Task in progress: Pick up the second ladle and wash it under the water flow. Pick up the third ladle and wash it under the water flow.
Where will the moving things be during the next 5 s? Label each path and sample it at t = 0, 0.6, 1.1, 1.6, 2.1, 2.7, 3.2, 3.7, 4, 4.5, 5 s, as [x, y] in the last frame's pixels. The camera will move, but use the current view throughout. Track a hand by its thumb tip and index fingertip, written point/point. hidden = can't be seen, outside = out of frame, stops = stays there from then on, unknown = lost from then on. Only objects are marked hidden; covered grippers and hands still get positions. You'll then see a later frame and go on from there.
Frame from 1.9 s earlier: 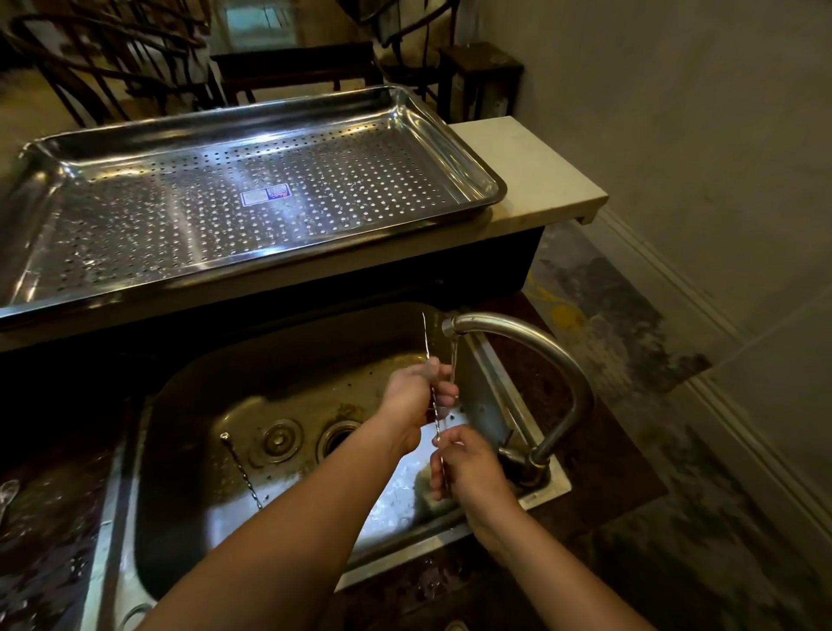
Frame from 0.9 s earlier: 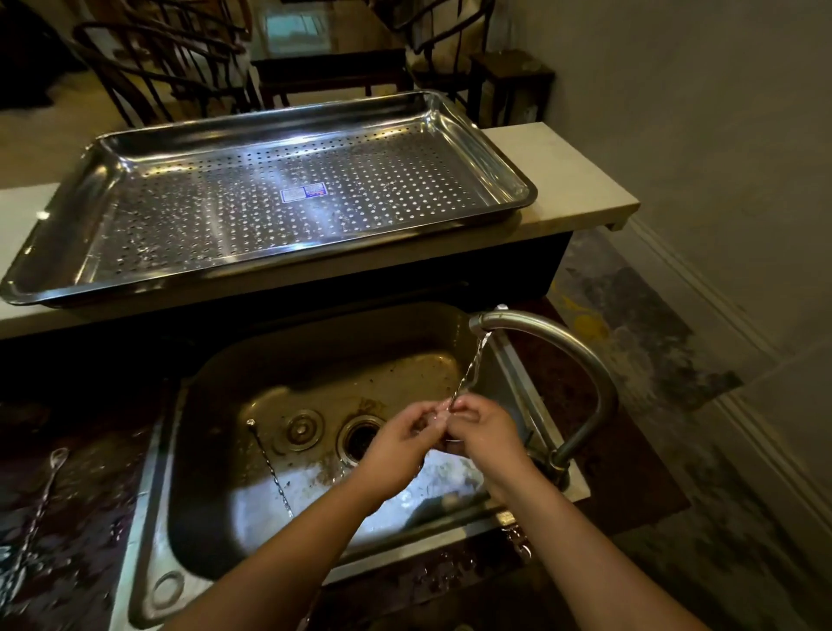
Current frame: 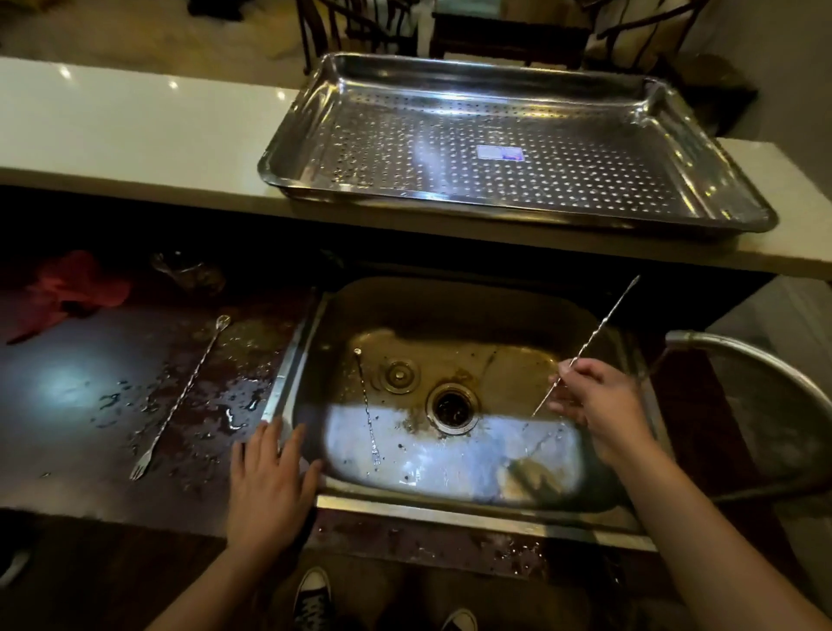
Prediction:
twisted metal bar spoon with fork end: [586, 345] [389, 394] [350, 404] [363, 396] stops
twisted metal bar spoon with fork end: [183, 394] [183, 394] [183, 394] [183, 394] [183, 394] [186, 388] [192, 392] [210, 400] [260, 410] [350, 455] [409, 467]
left hand: [316, 464]/[300, 434] [301, 448]/[284, 412] [305, 446]/[289, 419] [301, 449]/[288, 424] [260, 430]/[253, 410] [177, 398]/[169, 404] [179, 406]/[167, 414] [206, 405]/[204, 401] [255, 413]/[259, 410] [345, 460]/[347, 461] [409, 475]/[410, 476]
right hand: [557, 369]/[553, 373] [381, 403]/[380, 400] [355, 412]/[343, 415] [353, 443]/[345, 441] [364, 470]/[374, 484] [367, 479]/[378, 492] [373, 490]/[380, 500] [369, 482]/[378, 500] [370, 488]/[379, 502] [426, 433]/[414, 437] [497, 399]/[484, 408]

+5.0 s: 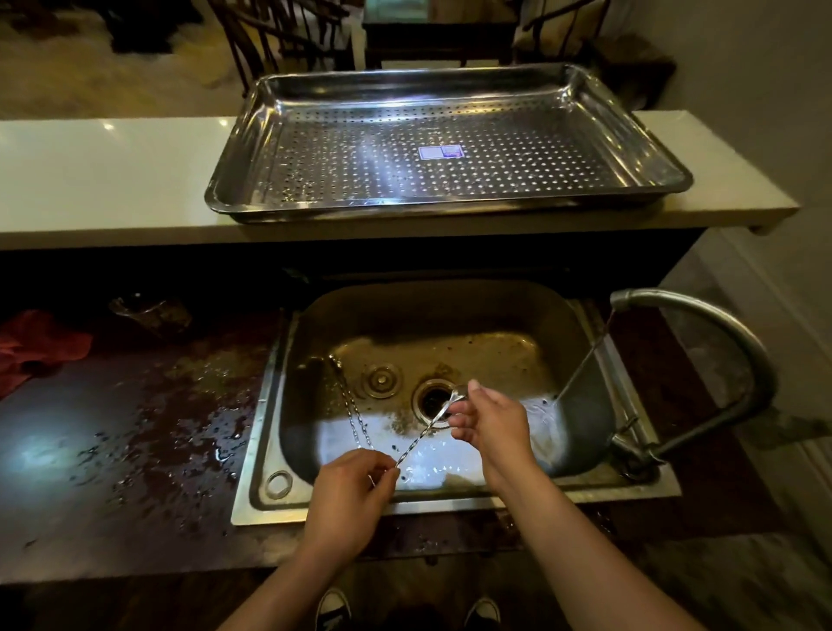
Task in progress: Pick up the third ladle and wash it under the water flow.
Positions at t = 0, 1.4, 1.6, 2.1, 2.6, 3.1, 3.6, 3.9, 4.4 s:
twisted metal bar spoon with fork end: [397, 464] [447, 438] [440, 436] [473, 437] [488, 434] [501, 430] [503, 417] stops
left hand: [397, 472]/[398, 473] [445, 444]/[444, 452] [442, 440]/[441, 448] [474, 441]/[476, 448] [488, 436]/[490, 446] [505, 430]/[507, 437] [506, 418]/[510, 427] [501, 414]/[506, 420] [500, 411]/[504, 427]
right hand: [470, 385]/[459, 396] [514, 385]/[514, 380] [509, 390]/[520, 378] [529, 389]/[540, 381] [544, 380]/[553, 372] [569, 375]/[568, 372] [561, 366]/[561, 362] [564, 361]/[560, 360] [565, 362]/[562, 350]

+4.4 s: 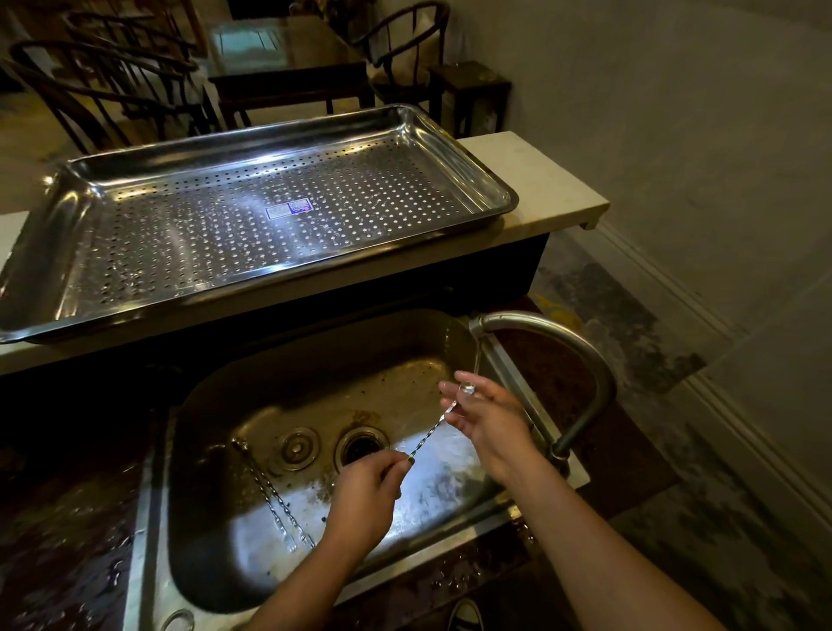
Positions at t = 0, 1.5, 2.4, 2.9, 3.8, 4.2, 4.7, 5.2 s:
twisted metal bar spoon with fork end: [411, 457] [412, 446] [439, 421] [454, 396] [466, 377] [467, 373] [449, 361] [417, 367]
left hand: [407, 460]/[414, 476] [405, 450]/[418, 460] [444, 419]/[450, 419] [451, 397]/[460, 418] [475, 368]/[480, 364] [474, 348]/[480, 351] [438, 330]/[446, 332] [361, 342]/[372, 338]
right hand: [459, 389]/[454, 377] [442, 387]/[436, 385] [458, 354]/[447, 357] [465, 338]/[465, 352] [461, 384]/[451, 383] [468, 369]/[451, 370] [456, 363]/[453, 374] [460, 376]/[465, 392]

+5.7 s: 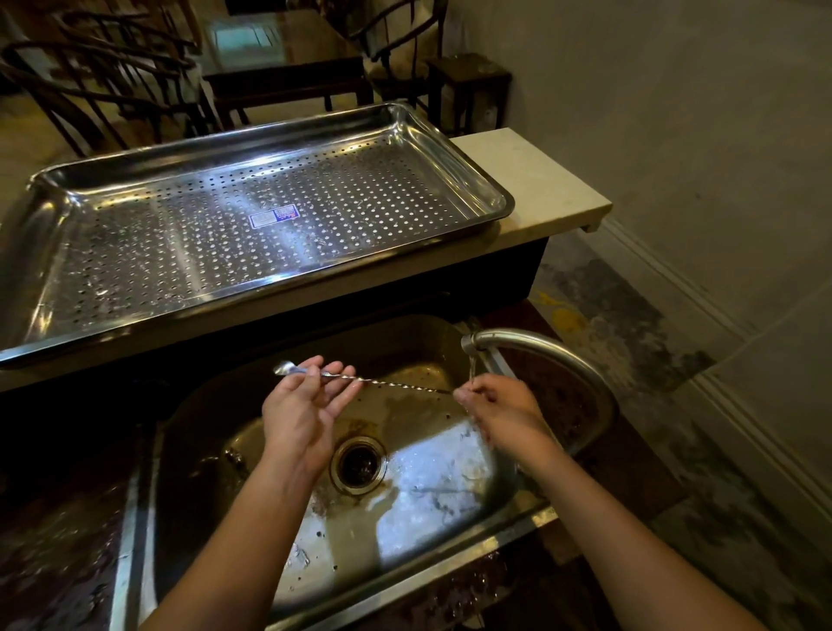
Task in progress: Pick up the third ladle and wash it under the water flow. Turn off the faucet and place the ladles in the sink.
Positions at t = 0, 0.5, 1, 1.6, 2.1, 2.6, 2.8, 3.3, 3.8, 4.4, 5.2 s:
twisted metal bar spoon with fork end: [387, 384] [385, 403] [397, 388] [354, 454] [256, 528] [262, 507] stops
left hand: [314, 374]/[326, 364] [312, 398]/[322, 390] [278, 499]/[283, 485] [206, 590]/[175, 555] [209, 597]/[178, 566] [211, 597]/[185, 569] [215, 595]/[192, 565] [222, 599]/[197, 568] [217, 601]/[190, 567] stops
right hand: [456, 389]/[456, 399] [435, 406]/[435, 410] [441, 409]/[434, 421] [358, 500]/[359, 500] [252, 577]/[248, 569] [323, 556]/[311, 558] [387, 529]/[373, 533] [479, 482]/[471, 476] [532, 449]/[528, 434] [528, 452]/[525, 440] [543, 451]/[522, 446]

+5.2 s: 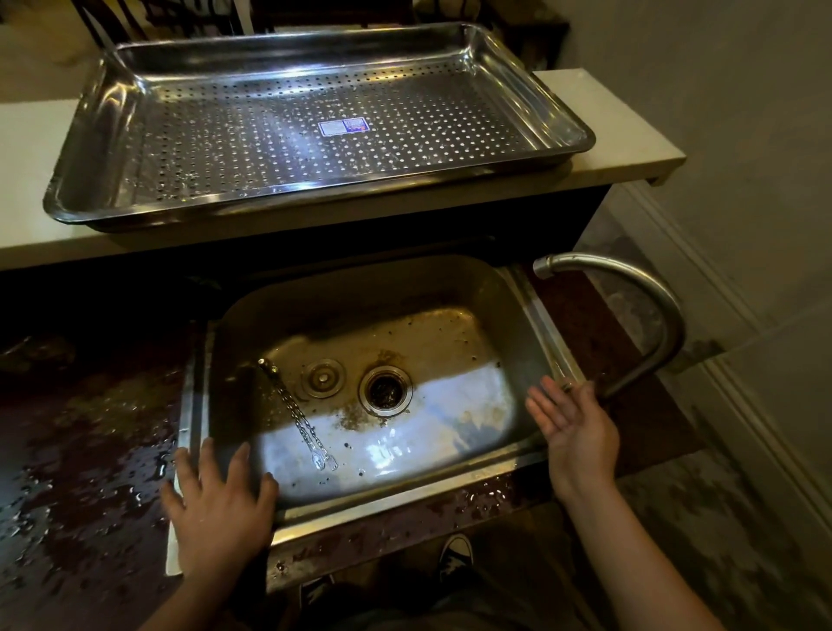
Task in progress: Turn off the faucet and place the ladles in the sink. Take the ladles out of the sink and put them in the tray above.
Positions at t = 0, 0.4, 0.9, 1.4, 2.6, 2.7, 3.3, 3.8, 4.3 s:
twisted metal bar spoon with fork end: [300, 415] [300, 415] [300, 415] [298, 413] [309, 375] [309, 360] [353, 71] [385, 125] [355, 144]
left hand: [267, 480]/[243, 451] [263, 478]/[239, 451] [242, 489]/[227, 459] [248, 493]/[226, 453] [243, 489]/[229, 454] [244, 489]/[229, 455] [240, 492]/[232, 462] stops
right hand: [584, 384]/[560, 381] [502, 398]/[514, 377] [317, 416]/[318, 428] [321, 417]/[315, 423] [317, 404]/[313, 401] [314, 386]/[310, 384] [352, 99]/[348, 97] [383, 141]/[389, 143] [328, 117]/[329, 119]

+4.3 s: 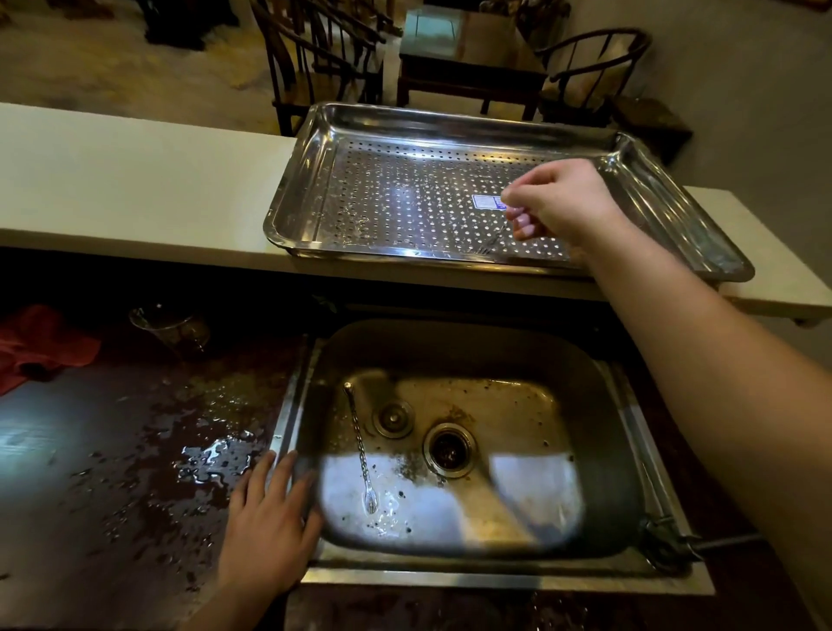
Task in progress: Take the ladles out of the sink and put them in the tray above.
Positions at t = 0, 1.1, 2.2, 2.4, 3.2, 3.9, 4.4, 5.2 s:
twisted metal bar spoon with fork end: [360, 446] [360, 446] [362, 446] [364, 446] [386, 393] [453, 160] [458, 199] [429, 198]
right hand: [509, 204]/[508, 205] [372, 436]/[375, 448] [357, 452]/[366, 452] [356, 448]/[365, 452] [394, 420]/[395, 417] [454, 186]/[455, 183] [460, 204]/[456, 209] [403, 251]/[407, 258]

